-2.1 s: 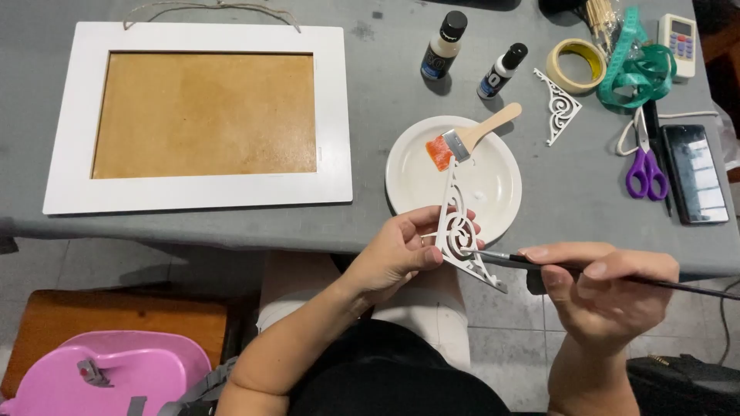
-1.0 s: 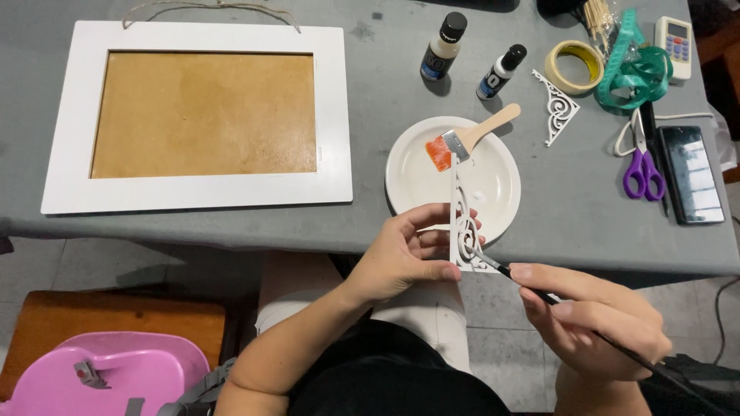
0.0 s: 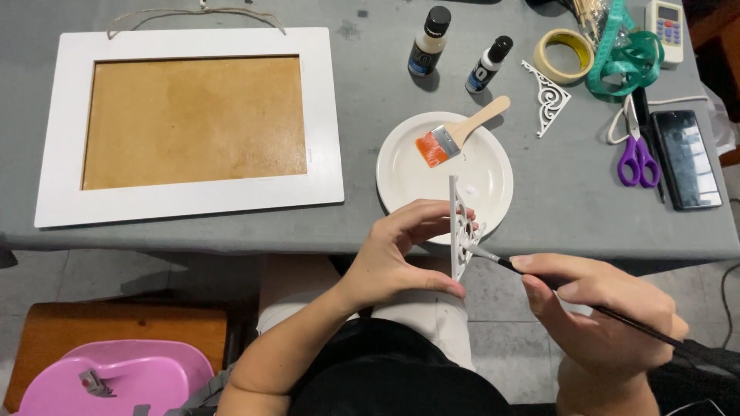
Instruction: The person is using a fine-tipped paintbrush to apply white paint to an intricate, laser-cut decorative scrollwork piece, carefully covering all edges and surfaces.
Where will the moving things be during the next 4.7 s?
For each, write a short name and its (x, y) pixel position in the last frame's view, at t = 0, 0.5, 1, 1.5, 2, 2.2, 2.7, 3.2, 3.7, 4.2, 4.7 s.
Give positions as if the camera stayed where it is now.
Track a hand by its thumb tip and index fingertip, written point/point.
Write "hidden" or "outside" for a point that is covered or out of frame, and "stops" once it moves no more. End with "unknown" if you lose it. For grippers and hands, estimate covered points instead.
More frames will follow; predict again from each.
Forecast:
white scrollwork corner piece: (460, 236) (461, 237) (461, 235) (462, 239) (465, 239) (465, 241) (463, 245) (464, 247) (463, 243) (464, 246) (462, 251)
thin black paintbrush: (601, 309) (602, 303) (604, 304) (601, 332) (603, 328) (608, 313) (608, 267) (609, 273) (607, 294) (609, 310) (613, 306)
left hand: (462, 295)/(465, 214) (463, 298)/(467, 214) (461, 293)/(470, 216) (453, 290)/(473, 220) (450, 277)/(471, 217) (449, 271)/(477, 219) (434, 253)/(487, 235) (438, 256)/(486, 235) (438, 253)/(486, 231) (437, 250)/(489, 236) (421, 243)/(492, 242)
right hand: (528, 275)/(562, 303) (532, 273)/(569, 301) (527, 271)/(567, 296) (519, 296)/(568, 310) (522, 277)/(562, 308) (527, 275)/(578, 296) (552, 266)/(623, 261) (546, 269)/(594, 271) (538, 278)/(577, 290) (531, 295)/(559, 309) (524, 269)/(550, 305)

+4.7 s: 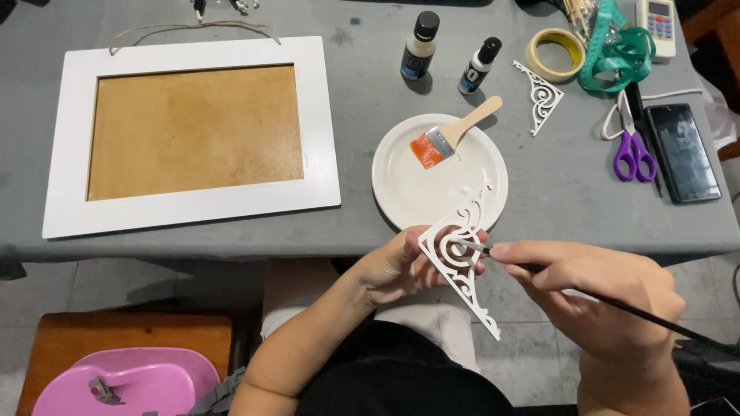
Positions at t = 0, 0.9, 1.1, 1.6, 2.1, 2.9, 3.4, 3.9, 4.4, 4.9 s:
white scrollwork corner piece: (454, 248) (458, 241) (461, 238) (457, 236) (454, 235) (447, 269) (453, 268) (451, 264) (453, 262) (454, 258)
thin black paintbrush: (599, 297) (592, 317) (598, 294) (582, 332) (590, 322) (588, 328) (595, 324) (583, 350) (588, 346) (579, 345)
left hand: (412, 241)/(484, 239) (439, 272)/(468, 219) (446, 291)/(466, 218) (445, 289)/(464, 216) (442, 288)/(467, 217) (449, 285)/(446, 274) (438, 277)/(451, 273) (440, 273)/(449, 267) (436, 274)/(452, 264) (438, 271)/(453, 261)
right hand: (512, 264)/(539, 298) (501, 272)/(524, 284) (510, 273)/(539, 284) (505, 288)/(536, 305) (529, 298)/(548, 313) (561, 330)/(584, 330) (537, 312)/(568, 336) (577, 363)/(547, 352) (532, 329)/(565, 354) (518, 325)/(548, 347)

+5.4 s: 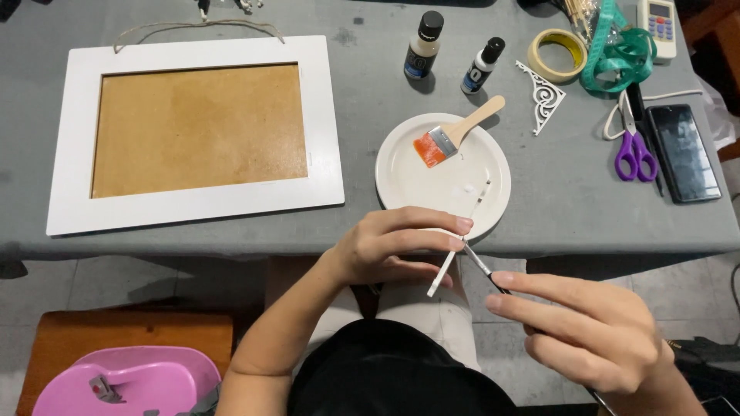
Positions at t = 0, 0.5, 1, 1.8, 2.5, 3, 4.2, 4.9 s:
white scrollwork corner piece: (456, 245) (450, 242) (458, 242) (460, 235) (460, 231) (463, 228) (465, 225) (458, 230)
thin black paintbrush: (549, 341) (600, 273) (602, 301) (584, 299) (536, 330) (526, 328) (546, 292) (591, 288)
left hand: (453, 282)/(454, 245) (448, 281)/(454, 226) (454, 285)/(460, 226) (454, 285)/(466, 214) (453, 291)/(467, 209) (454, 291)/(471, 209) (455, 284)/(470, 207) (440, 246)/(477, 216)
right hand: (521, 332)/(547, 347) (550, 273)/(597, 271) (530, 277)/(559, 294) (525, 280)/(545, 295) (513, 299)/(522, 311) (512, 297)/(514, 315) (515, 283)/(533, 293) (522, 260)/(537, 285)

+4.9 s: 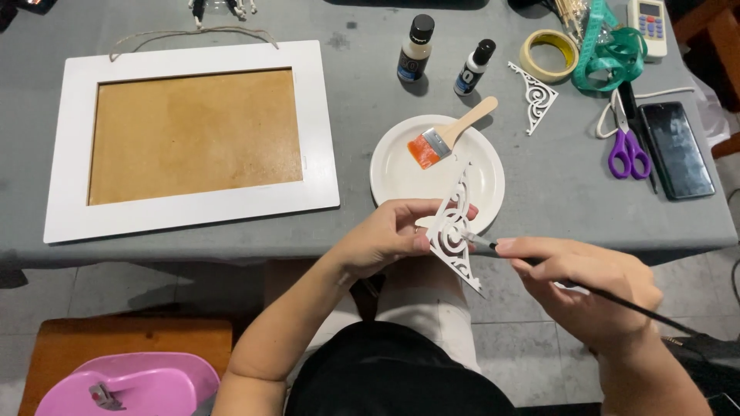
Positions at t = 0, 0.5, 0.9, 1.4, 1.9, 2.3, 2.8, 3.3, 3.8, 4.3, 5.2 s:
white scrollwork corner piece: (452, 230) (453, 232) (448, 228) (451, 230) (458, 233) (457, 230) (455, 235) (456, 236) (457, 244) stops
thin black paintbrush: (584, 285) (591, 255) (606, 230) (602, 256) (602, 235) (595, 289) (607, 269) (607, 255) (597, 208) (588, 194) (571, 197)
left hand: (434, 246)/(472, 215) (417, 223)/(478, 226) (413, 222)/(471, 220) (414, 213)/(474, 218) (430, 238)/(480, 220) (431, 232)/(478, 218) (421, 224)/(480, 230) (421, 223)/(478, 229) (419, 238)/(483, 235) (422, 245)/(481, 237) (423, 243)/(478, 241)
right hand: (515, 259)/(531, 283) (518, 251)/(518, 252) (564, 231)/(610, 226) (532, 257)/(579, 250) (537, 231)/(579, 229) (524, 265)/(553, 287) (548, 263)/(585, 268) (542, 259)/(591, 252) (547, 225)/(586, 212) (536, 214)/(569, 201) (520, 221)/(549, 204)

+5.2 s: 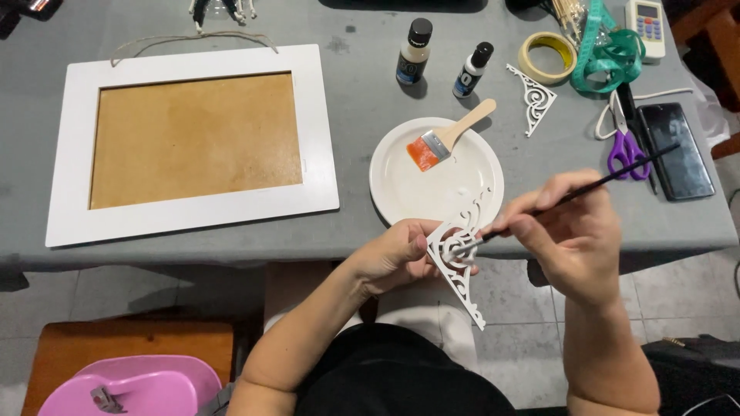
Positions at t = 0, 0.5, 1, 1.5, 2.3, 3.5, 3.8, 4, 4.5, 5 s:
white scrollwork corner piece: (454, 248) (454, 250) (450, 249) (390, 210) (395, 220) (420, 240) (421, 241) stops
thin black paintbrush: (567, 198) (588, 195) (608, 199) (561, 188) (544, 203) (558, 204) (556, 207) (563, 204) (559, 200) (559, 214)
left hand: (420, 244)/(476, 242) (421, 249)/(474, 236) (416, 244)/(474, 240) (351, 206)/(410, 196) (350, 212)/(423, 213) (380, 217)/(453, 230) (381, 219)/(456, 232) (382, 219)/(456, 239) (387, 221)/(458, 250) (388, 221)/(460, 236)
right hand: (516, 222)/(545, 205) (534, 208)/(572, 197) (552, 204)/(591, 197) (524, 188)/(546, 182) (518, 194)/(535, 202) (503, 232)/(548, 199) (497, 235)/(538, 203) (505, 232)/(548, 202) (504, 229)/(537, 199) (495, 234)/(519, 209)

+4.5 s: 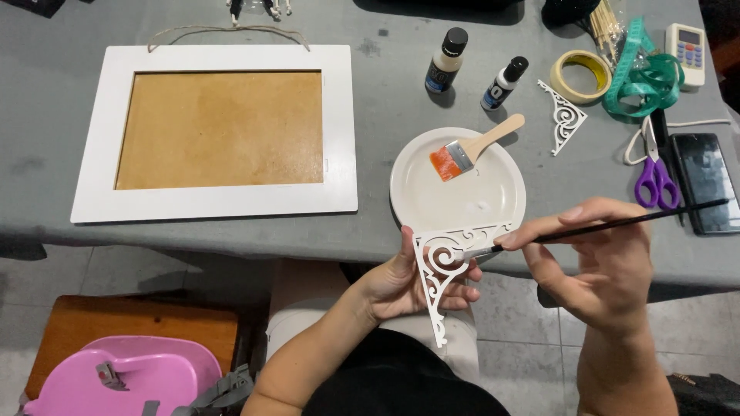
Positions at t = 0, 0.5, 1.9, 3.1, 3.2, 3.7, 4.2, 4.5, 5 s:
white scrollwork corner piece: (443, 258) (445, 256) (449, 262) (460, 272) (461, 272) (465, 270) stops
thin black paintbrush: (592, 228) (591, 243) (581, 255) (613, 306) (613, 310) (614, 322) (616, 316) (620, 312) (585, 330)
left hand: (407, 230)/(476, 266) (408, 230)/(480, 252) (408, 243)/(477, 260) (446, 310)/(470, 250) (447, 311)/(471, 251) (455, 315)/(475, 251) (458, 325)/(478, 253) stops
right hand: (529, 251)/(569, 225) (520, 256)/(550, 234) (510, 261)/(510, 251) (550, 290)/(609, 295) (546, 292)/(603, 299) (534, 300)/(590, 309) (539, 296)/(586, 302) (539, 295)/(585, 304) (538, 315)/(583, 341)

